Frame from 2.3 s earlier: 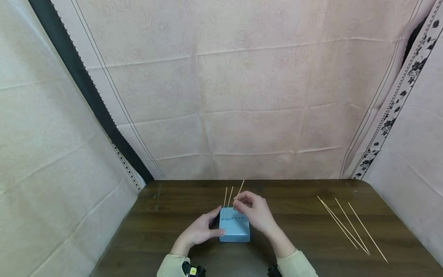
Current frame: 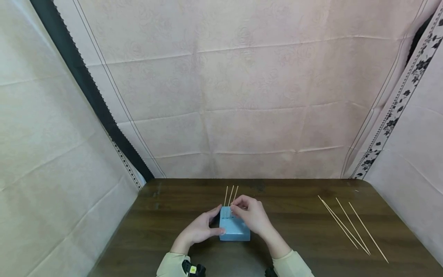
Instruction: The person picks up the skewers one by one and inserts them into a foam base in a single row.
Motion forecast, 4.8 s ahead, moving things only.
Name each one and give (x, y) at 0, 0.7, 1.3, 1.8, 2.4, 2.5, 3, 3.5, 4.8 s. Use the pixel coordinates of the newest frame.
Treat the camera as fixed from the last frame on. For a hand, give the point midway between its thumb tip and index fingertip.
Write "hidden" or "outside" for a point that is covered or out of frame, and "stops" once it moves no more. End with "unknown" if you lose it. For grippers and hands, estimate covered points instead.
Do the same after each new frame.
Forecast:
wooden skewer: (338, 222) (338, 222) (338, 222) (338, 222) (338, 222) (338, 222) (338, 224) (333, 223) (321, 224)
right hand: (229, 207) (230, 207) (233, 204) (249, 202) (306, 209) (315, 211) (329, 213) (326, 216) (313, 216)

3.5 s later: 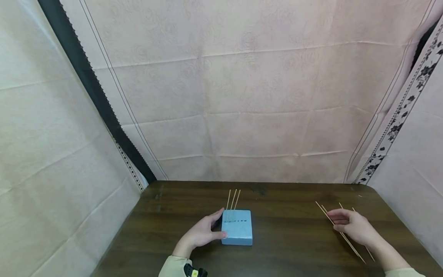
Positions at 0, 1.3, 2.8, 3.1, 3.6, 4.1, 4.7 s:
wooden skewer: (336, 228) (324, 229) (291, 215) (272, 208) (256, 197) (252, 198) (251, 198)
right hand: (329, 220) (316, 221) (287, 201) (273, 198) (257, 192) (252, 193) (251, 194)

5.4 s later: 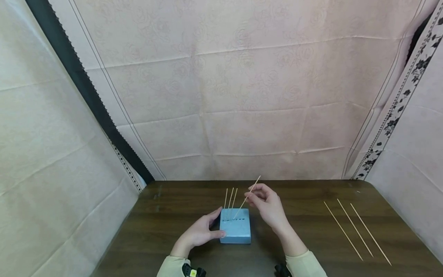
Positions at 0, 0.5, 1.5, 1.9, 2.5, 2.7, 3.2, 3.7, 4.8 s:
wooden skewer: (247, 197) (247, 197) (243, 199) (241, 199) (239, 201) stops
right hand: (247, 193) (246, 192) (241, 196) (240, 196) (236, 200) (236, 202) (235, 206) stops

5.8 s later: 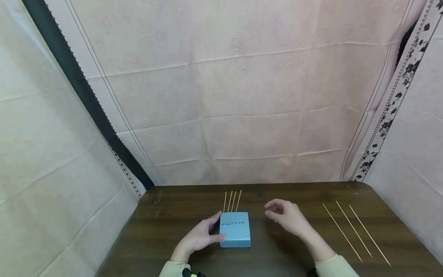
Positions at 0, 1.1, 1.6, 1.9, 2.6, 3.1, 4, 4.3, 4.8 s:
wooden skewer: (343, 232) (342, 231) (342, 232) (342, 233) (339, 236) (338, 235) (314, 225) (305, 224) (292, 217)
right hand: (264, 211) (332, 222) (331, 226) (333, 226) (333, 228) (329, 226) (309, 213) (300, 212) (289, 206)

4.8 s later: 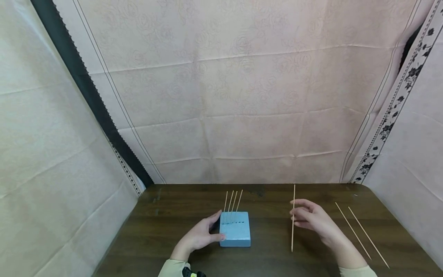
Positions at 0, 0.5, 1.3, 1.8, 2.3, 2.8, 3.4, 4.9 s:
wooden skewer: (293, 218) (275, 208) (258, 203) (254, 202) (253, 202) (252, 203) (251, 203) (243, 207)
right hand: (289, 207) (276, 201) (258, 200) (253, 201) (252, 201) (251, 202) (249, 202) (239, 211)

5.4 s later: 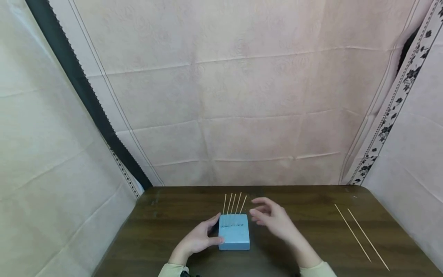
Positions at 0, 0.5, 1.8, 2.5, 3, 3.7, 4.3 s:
wooden skewer: (353, 232) (353, 232) hidden (287, 210) (273, 205) (264, 201) (265, 199)
right hand: (251, 206) (332, 212) unknown

